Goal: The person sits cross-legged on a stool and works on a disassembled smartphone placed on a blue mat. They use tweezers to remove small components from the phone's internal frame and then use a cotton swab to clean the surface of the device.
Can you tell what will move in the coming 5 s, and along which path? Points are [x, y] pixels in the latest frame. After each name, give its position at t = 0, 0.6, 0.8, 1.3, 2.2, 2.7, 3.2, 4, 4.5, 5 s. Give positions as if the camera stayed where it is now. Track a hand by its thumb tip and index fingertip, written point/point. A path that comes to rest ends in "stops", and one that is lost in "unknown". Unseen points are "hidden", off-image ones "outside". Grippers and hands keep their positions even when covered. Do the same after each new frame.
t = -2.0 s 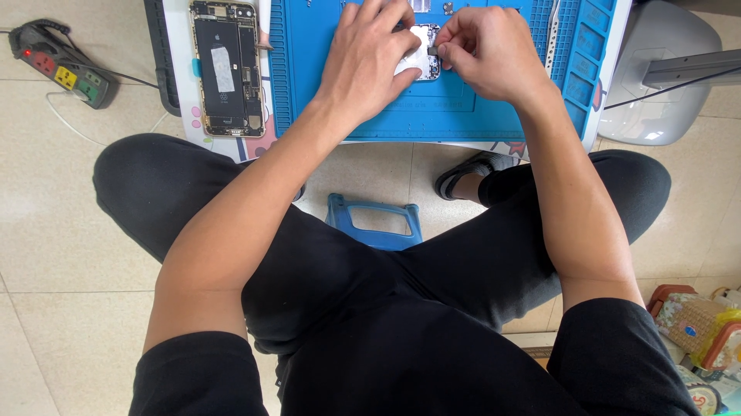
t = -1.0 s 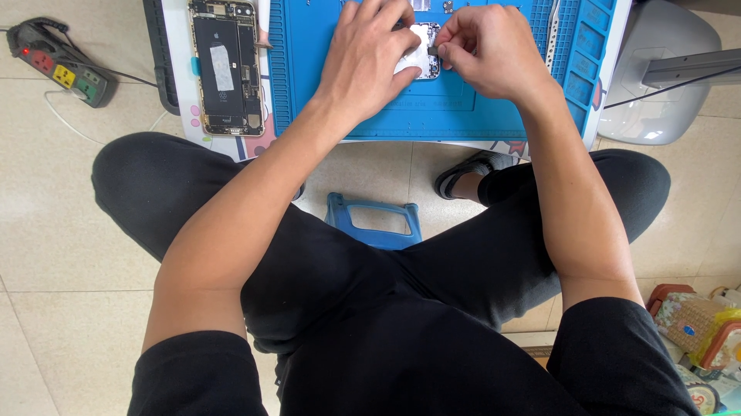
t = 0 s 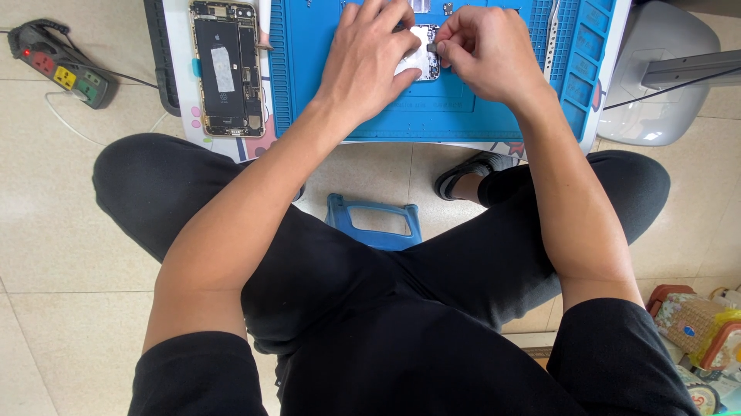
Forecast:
right hand: [448, 46]/[443, 48] [455, 37]/[442, 34] [458, 23]/[447, 29] [452, 29]/[449, 29] [445, 34]/[441, 35] [446, 39]/[440, 37] [445, 37]/[439, 34] [434, 30]/[433, 33] [432, 30]/[432, 25] [430, 32]/[429, 28]

